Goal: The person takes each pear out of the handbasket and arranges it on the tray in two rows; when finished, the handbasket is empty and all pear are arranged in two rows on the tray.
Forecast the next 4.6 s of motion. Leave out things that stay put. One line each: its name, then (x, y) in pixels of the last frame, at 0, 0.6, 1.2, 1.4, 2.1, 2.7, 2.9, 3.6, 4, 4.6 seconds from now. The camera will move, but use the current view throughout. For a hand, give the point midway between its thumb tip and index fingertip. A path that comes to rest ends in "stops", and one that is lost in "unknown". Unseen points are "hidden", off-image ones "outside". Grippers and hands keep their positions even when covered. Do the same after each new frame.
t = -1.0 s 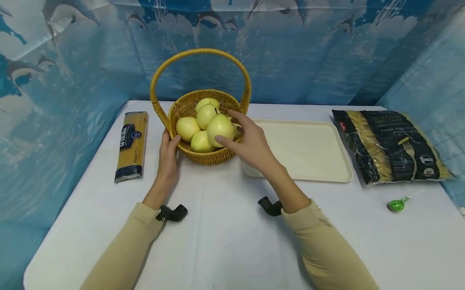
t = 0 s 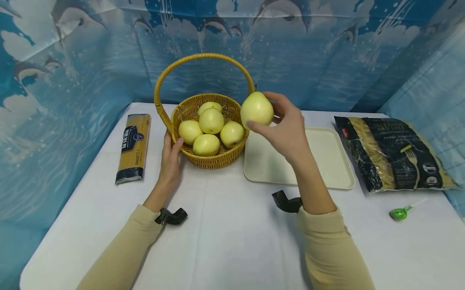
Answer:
yellow-green pear: (256, 110) (262, 133) (259, 136) stops
yellow-green pear: (211, 121) (211, 121) (211, 121) (211, 121) (211, 121) (211, 121) (210, 120) (209, 119) (214, 115) (263, 113)
right hand: (262, 109) (269, 128) (269, 127) (271, 119) (238, 127) (221, 116) (217, 114) (213, 116) (218, 112) (268, 109)

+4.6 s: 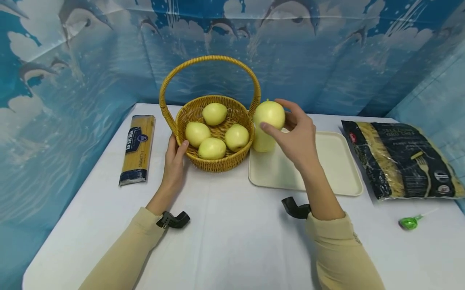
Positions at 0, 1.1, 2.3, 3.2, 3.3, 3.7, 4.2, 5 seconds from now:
yellow-green pear: (270, 117) (301, 141) stops
right hand: (275, 112) (307, 131) (264, 125) (218, 142) (218, 144) (213, 148) (212, 145) (217, 138)

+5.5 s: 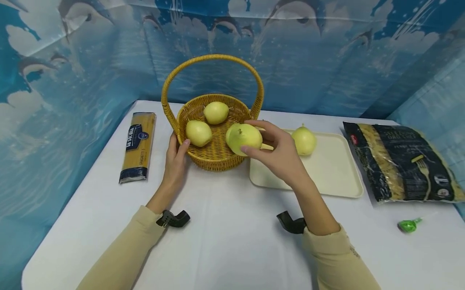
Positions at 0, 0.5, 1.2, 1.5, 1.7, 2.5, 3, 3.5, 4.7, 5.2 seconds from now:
yellow-green pear: (246, 139) (283, 124) (335, 124) (337, 138) (335, 142) (335, 141) stops
right hand: (252, 135) (292, 117) (343, 118) (348, 131) (347, 136) (347, 142) (353, 139) (341, 120) (264, 130) (241, 129)

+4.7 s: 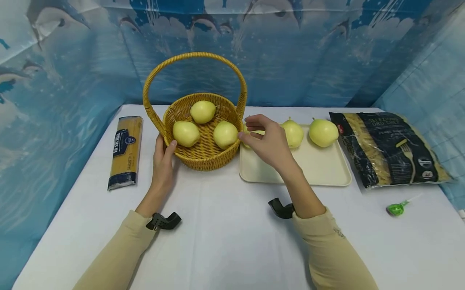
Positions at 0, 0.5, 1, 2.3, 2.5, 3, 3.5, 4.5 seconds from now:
yellow-green pear: (225, 135) (222, 132) (213, 136) (237, 140) (251, 151) (253, 163) stops
right hand: (249, 127) (227, 127) (219, 137) (243, 138) (258, 148) (260, 161) (263, 161) (262, 156)

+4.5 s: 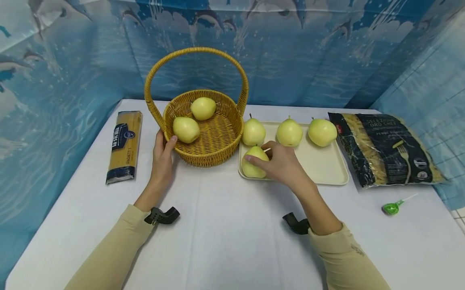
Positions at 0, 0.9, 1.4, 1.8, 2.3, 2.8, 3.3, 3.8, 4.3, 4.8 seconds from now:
yellow-green pear: (186, 129) (186, 129) (186, 129) (186, 129) (182, 131) (192, 127) (224, 130) (284, 144) (294, 161) (294, 163)
right hand: (262, 154) (239, 131) (212, 123) (196, 120) (188, 127) (197, 125) (229, 127) (290, 141) (301, 156) (302, 156)

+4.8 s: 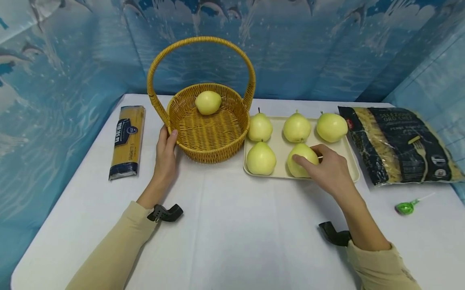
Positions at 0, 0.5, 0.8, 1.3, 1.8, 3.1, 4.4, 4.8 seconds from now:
yellow-green pear: (208, 102) (208, 102) (208, 102) (208, 102) (208, 102) (207, 103) (201, 115) (206, 119)
right hand: (310, 153) (308, 151) (307, 150) (317, 138) (283, 130) (214, 95) (203, 116) (209, 119)

